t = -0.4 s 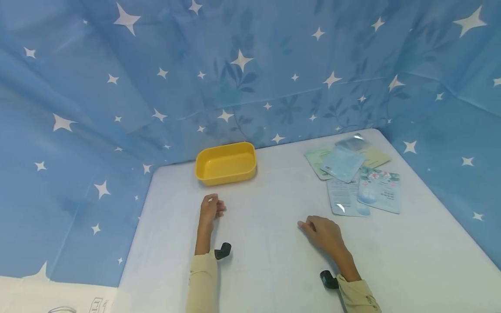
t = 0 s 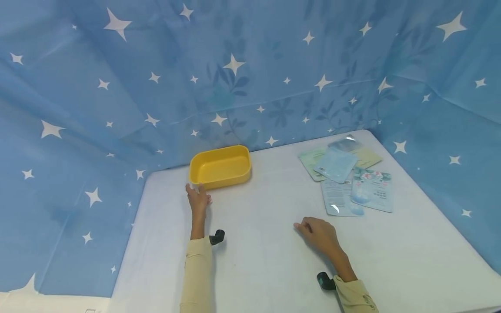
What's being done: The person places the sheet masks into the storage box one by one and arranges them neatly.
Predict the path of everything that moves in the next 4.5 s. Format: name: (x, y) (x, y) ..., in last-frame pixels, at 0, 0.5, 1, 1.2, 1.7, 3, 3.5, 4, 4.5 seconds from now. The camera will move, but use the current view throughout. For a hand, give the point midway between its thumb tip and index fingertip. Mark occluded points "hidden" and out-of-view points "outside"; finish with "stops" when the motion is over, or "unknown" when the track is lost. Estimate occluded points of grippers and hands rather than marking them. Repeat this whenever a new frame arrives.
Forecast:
yellow plastic storage box: (221, 167) (221, 166) (226, 168) (229, 171) (244, 185) (252, 194) stops
left hand: (197, 184) (209, 181) (214, 188) (218, 190) (231, 206) (235, 201) stops

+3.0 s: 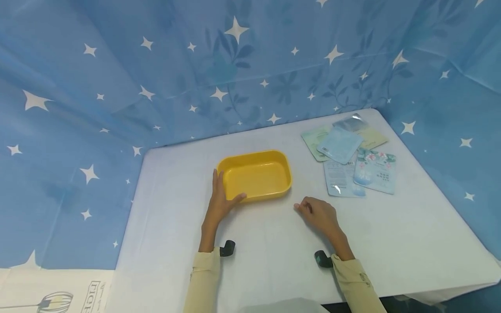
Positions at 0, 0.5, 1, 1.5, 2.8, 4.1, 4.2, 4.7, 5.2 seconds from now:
right hand: (304, 210) (304, 210) (305, 210) (305, 211) (387, 188) (398, 190) (397, 190) (396, 193) (409, 193)

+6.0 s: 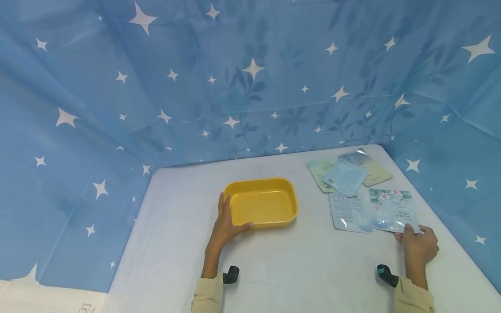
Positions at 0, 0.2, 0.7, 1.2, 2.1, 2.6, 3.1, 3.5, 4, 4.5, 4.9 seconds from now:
floral sheet mask packet: (394, 210) (394, 210) (385, 203) (341, 198) (291, 198) (277, 199) (267, 203) (261, 206) (261, 206) (259, 206) (257, 208)
right hand: (423, 227) (425, 225) (413, 216) (371, 201) (317, 189) (297, 188) (285, 190) (280, 194) (280, 194) (279, 194) (275, 199)

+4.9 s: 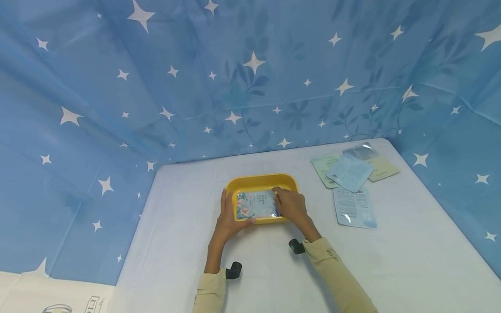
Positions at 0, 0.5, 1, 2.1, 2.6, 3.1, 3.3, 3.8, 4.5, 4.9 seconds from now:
right hand: (277, 195) (278, 195) (278, 198) (276, 192) (281, 185) (299, 182) (304, 184) (321, 191) (371, 205) (378, 207)

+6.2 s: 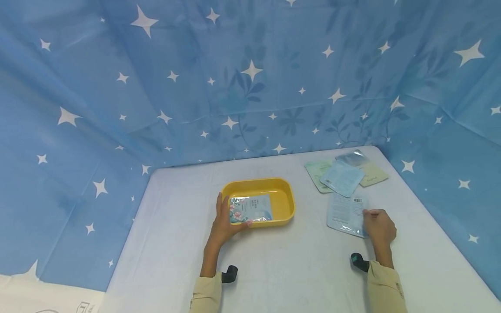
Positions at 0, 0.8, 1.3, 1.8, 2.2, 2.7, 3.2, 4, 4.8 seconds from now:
pale blue sheet mask packet with printed text: (348, 215) (349, 217) (347, 221) (340, 227) (336, 231) (335, 234) (339, 235) (338, 219) (312, 196)
right hand: (374, 214) (376, 212) (375, 210) (367, 215) (362, 221) (358, 222) (360, 225) (361, 214) (335, 196)

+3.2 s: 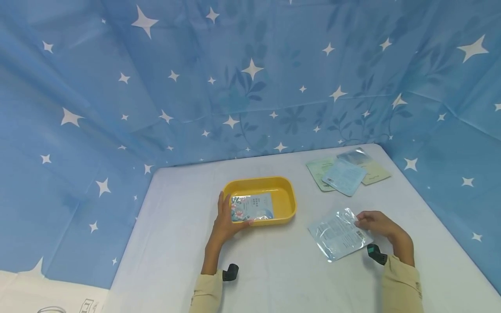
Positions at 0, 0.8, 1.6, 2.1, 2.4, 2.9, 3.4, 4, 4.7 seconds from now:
pale blue sheet mask packet with printed text: (340, 234) (339, 218) (312, 195) (291, 197) (283, 199) (271, 202) (267, 203) (263, 205) (257, 207)
right hand: (361, 224) (362, 213) (337, 195) (316, 190) (305, 191) (296, 194) (291, 195) (288, 201) (288, 205)

